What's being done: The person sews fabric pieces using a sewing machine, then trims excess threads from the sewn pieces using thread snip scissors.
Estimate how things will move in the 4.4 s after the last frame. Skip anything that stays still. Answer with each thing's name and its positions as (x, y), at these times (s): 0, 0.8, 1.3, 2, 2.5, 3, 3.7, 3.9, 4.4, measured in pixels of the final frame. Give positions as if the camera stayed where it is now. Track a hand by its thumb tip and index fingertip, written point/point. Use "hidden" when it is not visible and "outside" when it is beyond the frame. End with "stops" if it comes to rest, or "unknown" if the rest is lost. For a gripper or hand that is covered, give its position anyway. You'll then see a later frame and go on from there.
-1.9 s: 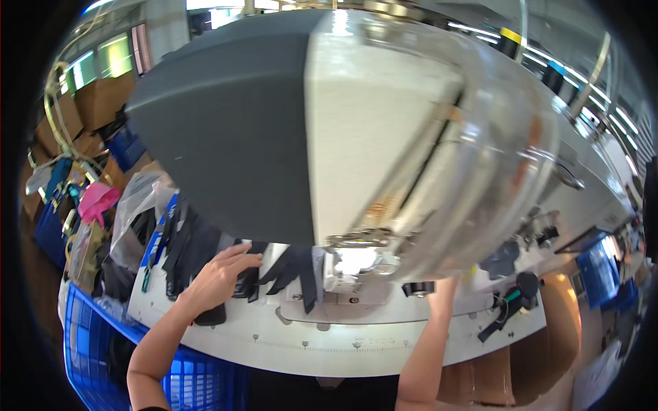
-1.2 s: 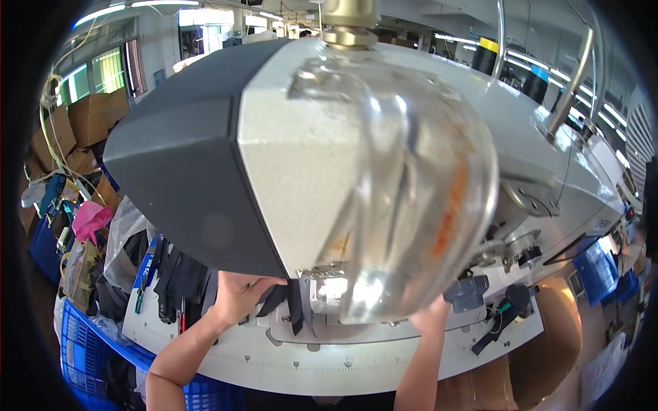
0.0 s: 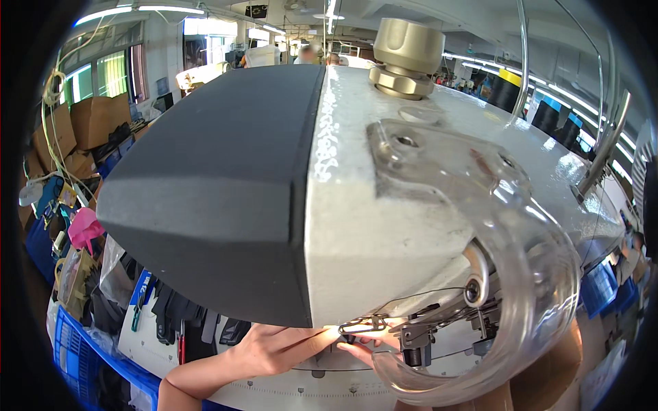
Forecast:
left hand: (304, 347)/(325, 335) (307, 344)/(331, 332) (315, 350)/(328, 336) (305, 343)/(322, 329) (310, 340)/(320, 329) (303, 340)/(318, 326) (303, 335)/(320, 325) (300, 335)/(314, 327) (313, 313)/(317, 305)
right hand: (389, 334)/(362, 322) (355, 340)/(357, 329) (358, 333)/(354, 326) (323, 343)/(347, 327) (330, 338)/(346, 330) (337, 341)/(349, 332) (347, 338)/(343, 329) (351, 338)/(348, 329) (350, 333)/(355, 328)

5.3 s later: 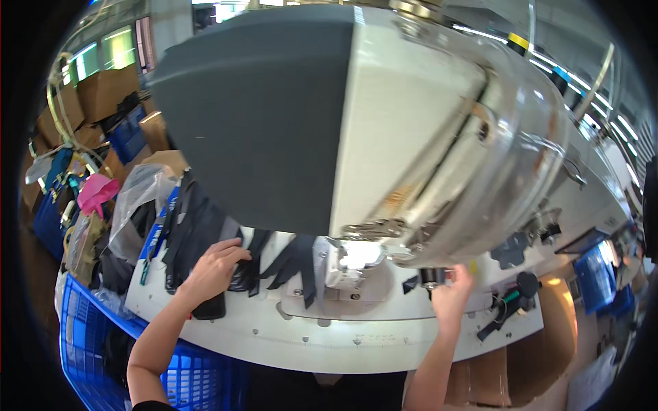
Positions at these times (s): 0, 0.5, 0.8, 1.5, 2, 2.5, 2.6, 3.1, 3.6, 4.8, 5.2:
dark gray fabric strap: (307, 279) (307, 279) (309, 283) (310, 301) hidden hidden hidden hidden hidden (311, 300) (311, 297)
small black fabric piece: (410, 285) (409, 283) (404, 281) (350, 280) (356, 285) (355, 285) (355, 284) (356, 282) (355, 280) (343, 275) hidden
left hand: (231, 267)/(249, 255) (312, 306)/(322, 302) (299, 270)/(300, 267) (324, 290)/(337, 275) (320, 288)/(342, 273) (316, 287)/(343, 274) (317, 287)/(344, 273) (316, 286)/(342, 272) (321, 292)/(340, 274) (329, 278)/(331, 262) (333, 275)/(330, 256)
right hand: (438, 271)/(440, 262) (409, 287)/(415, 279) (416, 276)/(423, 268) (340, 291)/(349, 265) (349, 288)/(356, 271) (346, 294)/(346, 279) (346, 293)/(346, 278) (347, 288)/(353, 271) (354, 291)/(359, 267) (338, 283)/(354, 276) (342, 280)/(357, 276)

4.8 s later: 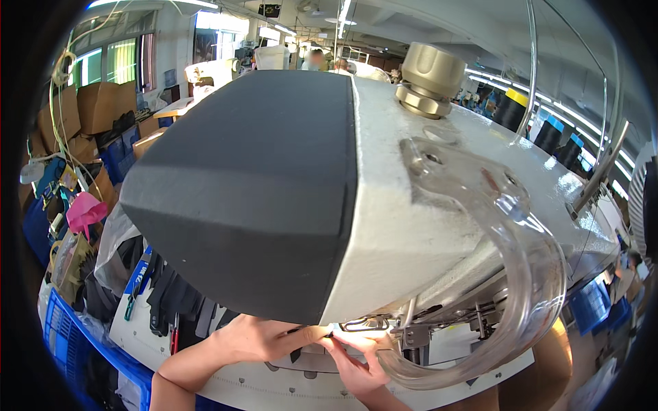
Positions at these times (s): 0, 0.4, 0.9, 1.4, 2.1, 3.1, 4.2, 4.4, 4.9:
dark gray fabric strap: hidden hidden hidden hidden hidden (294, 330) (295, 348) (294, 348) (299, 356)
small black fabric piece: hidden hidden hidden hidden hidden hidden hidden (362, 330) (340, 337)
left hand: (316, 338)/(318, 324) (319, 335)/(316, 318) (302, 335)/(320, 327) (301, 326)/(317, 323) (300, 322)/(310, 315) (225, 283)/(228, 268) (289, 349)/(301, 338) (290, 355)/(299, 342) (304, 348)/(313, 338)
right hand: (324, 340)/(340, 334) (328, 337)/(343, 334) (331, 336)/(340, 330) (334, 338)/(337, 334) (347, 338)/(349, 331) (397, 330)/(408, 317) (375, 326)/(383, 312) (366, 339)/(368, 330) (335, 345)/(342, 337)

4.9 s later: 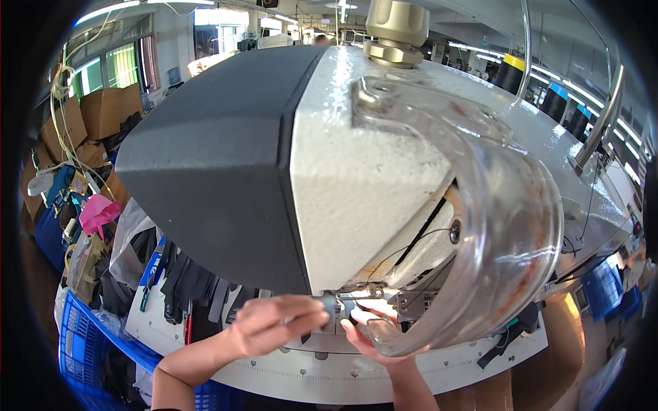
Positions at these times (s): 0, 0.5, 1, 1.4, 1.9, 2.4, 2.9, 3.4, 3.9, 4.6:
small black fabric piece: (350, 316) (351, 320) (353, 318) (354, 318) (348, 315) (343, 314) (336, 310) hidden hidden hidden
left hand: (311, 327)/(320, 316) (311, 324)/(339, 313) (314, 327)/(339, 312) (313, 326)/(338, 312) (319, 325)/(332, 309) (309, 325)/(330, 310) (323, 312)/(326, 296) (322, 312)/(327, 299) (312, 306)/(323, 296) (308, 305)/(319, 300)
right hand: (345, 324)/(350, 316) (339, 329)/(347, 316) (338, 328)/(339, 310) (339, 328)/(345, 310) (341, 329)/(350, 310) (329, 326)/(336, 313) (327, 319)/(348, 305) (337, 321)/(342, 307) (339, 316)/(339, 311) (350, 318)/(355, 311)

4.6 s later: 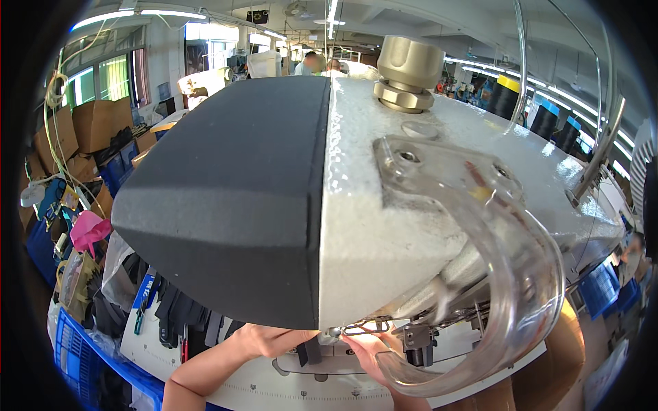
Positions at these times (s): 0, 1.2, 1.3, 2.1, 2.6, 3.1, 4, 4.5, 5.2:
dark gray fabric strap: hidden (301, 331) (301, 331) (306, 347) hidden hidden hidden hidden (307, 355)
small black fabric piece: hidden hidden hidden (348, 341) (354, 338) (351, 340) (349, 340) (342, 338) (337, 333)
left hand: (306, 329)/(317, 325) (234, 291)/(239, 280) (234, 318)/(246, 311) (306, 340)/(302, 333) (314, 347)/(335, 333) (314, 349)/(336, 335) (306, 347)/(332, 334) (308, 348)/(329, 334) (309, 341)/(321, 328)
right hand: (348, 339)/(352, 333) (428, 323)/(434, 314) (426, 321)/(433, 313) (343, 353)/(352, 336) (344, 347)/(342, 333) (342, 349)/(342, 335) (336, 351)/(340, 336) (349, 333)/(346, 327) (333, 342)/(346, 335)

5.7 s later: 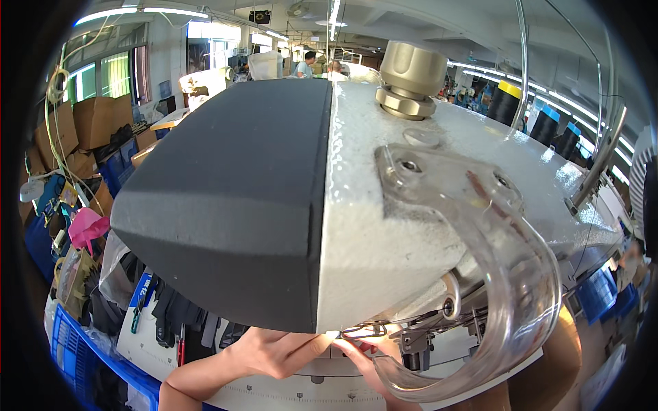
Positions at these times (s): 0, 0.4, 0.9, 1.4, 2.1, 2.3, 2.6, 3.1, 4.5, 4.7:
dark gray fabric strap: hidden hidden hidden hidden (298, 334) (298, 334) (298, 334) (281, 322) hidden hidden
left hand: (303, 347)/(320, 330) (304, 339)/(318, 329) (303, 333)/(321, 329) (305, 323)/(313, 321) (230, 247)/(227, 240) (234, 285)/(236, 277) (261, 338)/(273, 330) (286, 319)/(287, 312) (312, 352)/(330, 339) (311, 351)/(332, 338)
right hand: (337, 345)/(339, 340) (339, 345)/(341, 338) (344, 349)/(339, 333) (349, 339)/(353, 327) (422, 320)/(428, 320) (426, 318)/(430, 316) (421, 326)/(426, 315) (416, 312)/(422, 300) (344, 347)/(339, 335) (337, 355)/(339, 340)

